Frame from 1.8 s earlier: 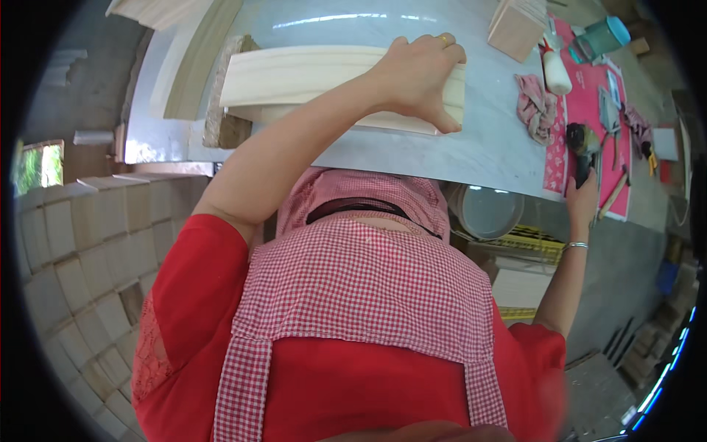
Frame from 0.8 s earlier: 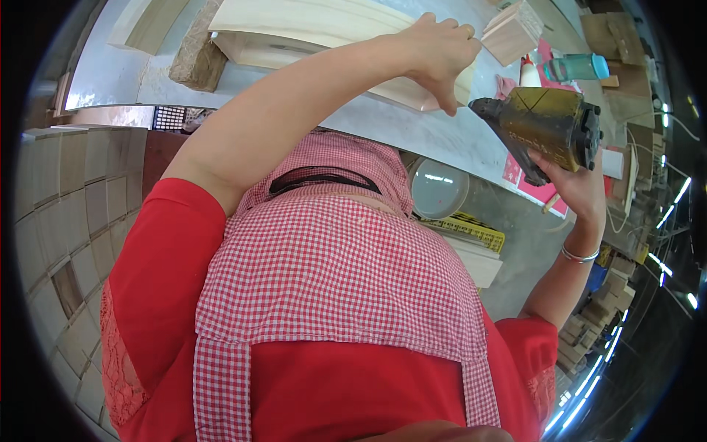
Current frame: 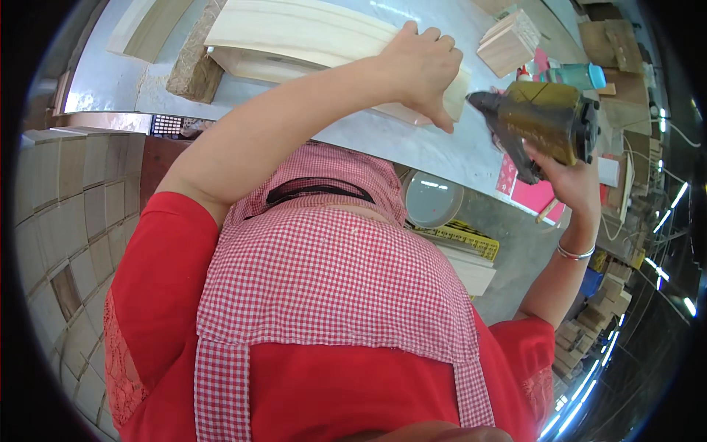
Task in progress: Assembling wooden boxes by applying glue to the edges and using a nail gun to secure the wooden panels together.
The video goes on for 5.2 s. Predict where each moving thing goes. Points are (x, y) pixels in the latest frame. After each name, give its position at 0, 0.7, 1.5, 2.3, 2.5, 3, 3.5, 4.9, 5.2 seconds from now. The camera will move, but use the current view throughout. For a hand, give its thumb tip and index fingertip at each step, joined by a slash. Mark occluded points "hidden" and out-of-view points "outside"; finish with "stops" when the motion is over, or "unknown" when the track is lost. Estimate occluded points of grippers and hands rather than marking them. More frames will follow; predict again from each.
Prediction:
rectangular wooden box frame: (337, 50) (352, 55) (367, 60) (397, 82) (395, 81) (396, 82) stops
yellow pneumatic nail gun: (541, 122) (533, 85) (569, 165) (550, 97) (535, 70) (480, 18) (480, 26) (481, 21) (476, 10)
right hand: (527, 148)/(538, 125) (530, 105)/(539, 86) (558, 178)/(568, 167) (543, 124)/(558, 98) (531, 114)/(549, 73) (484, 68)/(494, 25) (484, 73)/(483, 33) (478, 73)/(484, 37) (478, 56)/(484, 21)

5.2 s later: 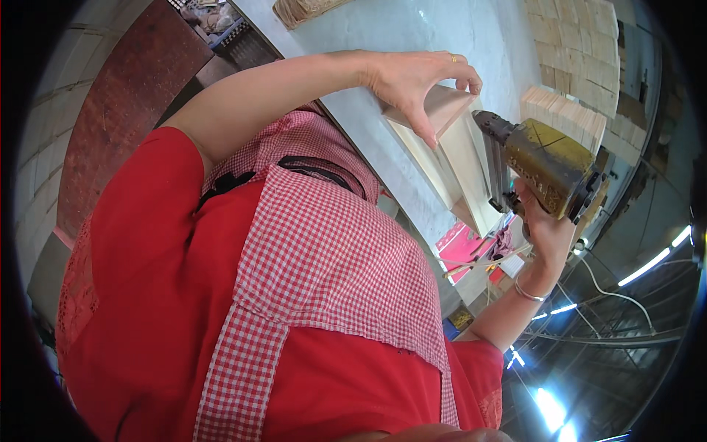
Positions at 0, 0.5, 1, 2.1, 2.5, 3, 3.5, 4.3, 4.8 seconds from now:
rectangular wooden box frame: (455, 161) (457, 162) (454, 161) (456, 156) (436, 130) (424, 107) (437, 105) (423, 116) (423, 116)
yellow pneumatic nail gun: (544, 166) (548, 149) (544, 163) (543, 213) (497, 242) (470, 229) (477, 238) stops
left hand: (427, 140)/(471, 93) (427, 141)/(471, 93) (424, 143)/(471, 88) (425, 118)/(454, 78) (424, 77)/(401, 41) (435, 43)/(415, 11) (394, 9)/(379, 19) (411, 13)/(396, 9) (335, 42)/(334, 31)
right hand: (517, 186)/(537, 168) (521, 169)/(538, 151) (517, 185)/(538, 165) (524, 224)/(538, 214) (482, 249)/(502, 248) (457, 234)/(473, 237) (455, 211)/(446, 188) (496, 181)/(507, 193) (511, 200)/(508, 203)

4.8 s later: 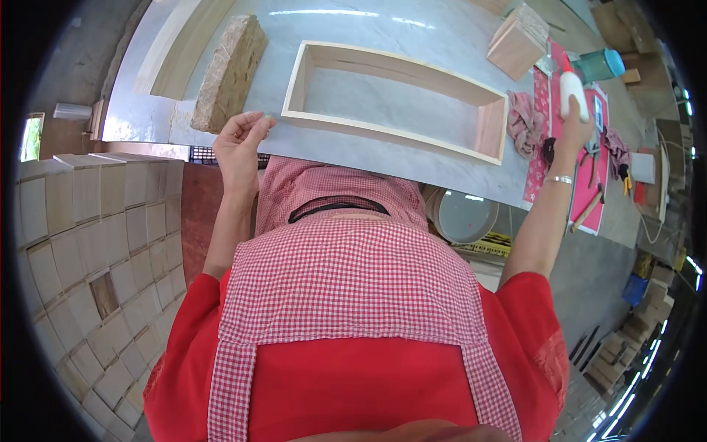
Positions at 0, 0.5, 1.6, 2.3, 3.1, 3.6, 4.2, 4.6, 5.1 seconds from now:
white glue bottle with red nozzle: (571, 93) (426, 118) (378, 53) (438, 62) (546, 134) (554, 151) (551, 198) (424, 137) (381, 118)
left hand: (264, 118)/(260, 112) (260, 127)/(262, 116) (255, 135)/(260, 121) (253, 135)/(258, 123) (245, 133)/(251, 124) unknown
right hand: (572, 96)/(578, 104) (434, 126)/(459, 100) (378, 50)/(408, 38) (440, 57)/(466, 57) (554, 130)/(565, 136) (563, 147)/(574, 151) (560, 195)/(573, 192) (434, 136)/(456, 118) (387, 108)/(413, 93)

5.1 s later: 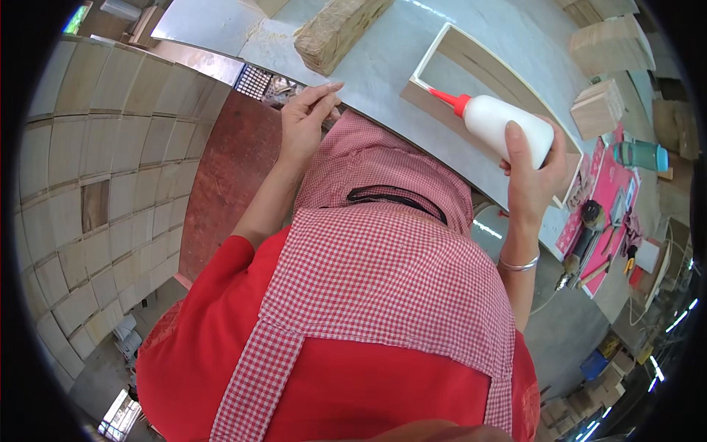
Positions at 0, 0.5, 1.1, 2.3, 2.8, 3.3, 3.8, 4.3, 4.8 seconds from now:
rectangular wooden box frame: (492, 102) (492, 102) (492, 102) (493, 112) (501, 126) (501, 125) (495, 114) (490, 110) (488, 111)
white glue bottle with red nozzle: (504, 128) (555, 195) (578, 249) (600, 157) stops
flat wooden panel: hidden hidden hidden hidden hidden hidden hidden (505, 323) (490, 315)
left hand: (333, 98)/(339, 83) (340, 94)/(346, 80) (354, 91)/(361, 80) (489, 149)/(499, 135) (502, 160)/(507, 153) (503, 159)/(506, 152) (476, 144)/(478, 135) (471, 127)/(475, 118) (466, 137)/(471, 128)
right hand: (513, 122)/(528, 118) (565, 195)/(576, 192) (591, 250)/(592, 253) (609, 171)/(612, 171) (536, 193)/(552, 194) (537, 214)/(569, 209) (577, 186)/(582, 178) (545, 323)/(546, 332) (485, 294)/(471, 308)

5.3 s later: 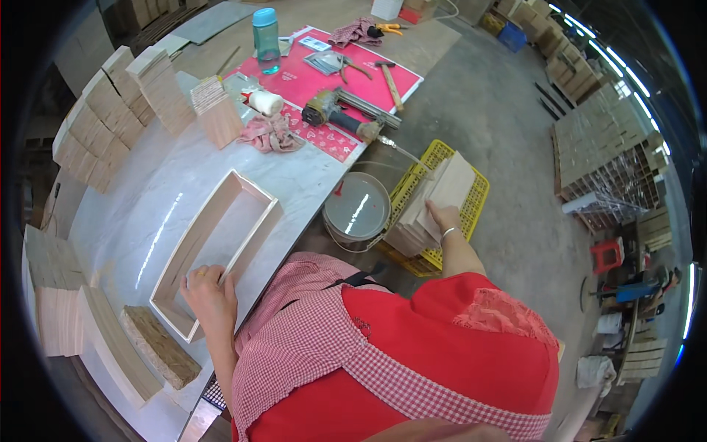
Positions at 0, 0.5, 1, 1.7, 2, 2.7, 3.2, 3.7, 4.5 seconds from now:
rectangular wooden box frame: (213, 252) (217, 251) (209, 258) (230, 281) (228, 285) (233, 285) (234, 279) (236, 274) (236, 267)
flat wooden panel: (446, 193) (452, 96) (197, 214) (195, 279) (197, 274) (203, 264) (207, 260) (210, 253) (212, 248)
left hand: (229, 279)/(223, 274) (231, 282)/(216, 267) (207, 340)/(189, 342) (201, 337)/(189, 339) (195, 340)/(189, 342) (195, 343)/(188, 344) (194, 344)/(187, 347) (199, 340)/(192, 344) (211, 321)/(188, 326)
right hand: (425, 203)/(447, 212) (424, 130)/(447, 123) (287, 188)/(230, 143) (258, 212)/(190, 204) (258, 217)/(194, 207) (259, 220)/(202, 212) (294, 197)/(292, 191) (291, 189)/(291, 185) (344, 126)/(347, 103)

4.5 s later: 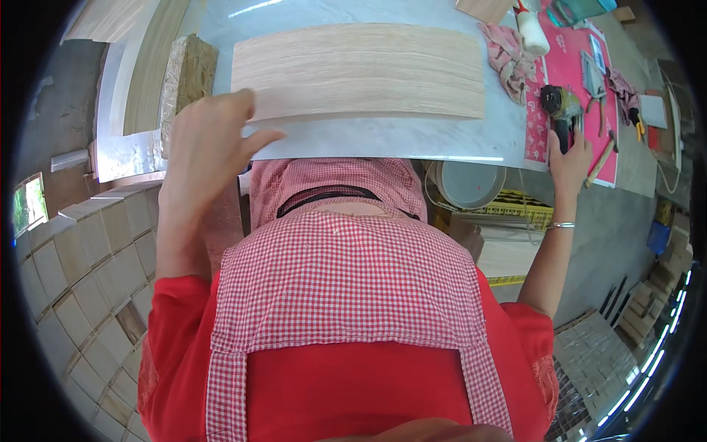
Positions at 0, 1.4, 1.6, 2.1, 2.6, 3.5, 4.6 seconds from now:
rectangular wooden box frame: (359, 115) (277, 117) (274, 118) (354, 125) (367, 126) hidden (357, 142)
yellow pneumatic nail gun: (562, 110) (559, 145) (559, 143) (547, 129) (533, 127) (533, 131) (583, 112)
flat wooden panel: (358, 71) (356, 62) (354, 61) (352, 76) (370, 72) (391, 67) (366, 9)
left hand: (272, 133)/(241, 115) (444, 104)/(445, 61) (443, 105)/(446, 58) (283, 138)/(258, 70) (302, 140)/(271, 71) (318, 139)/(294, 82) (354, 174)/(262, 93)
right hand: (556, 130)/(577, 123) (536, 170)/(548, 158) (532, 173)/(545, 161) (523, 157)/(537, 142) (510, 161)/(523, 140) (499, 190)/(523, 142) (554, 176)/(571, 113)

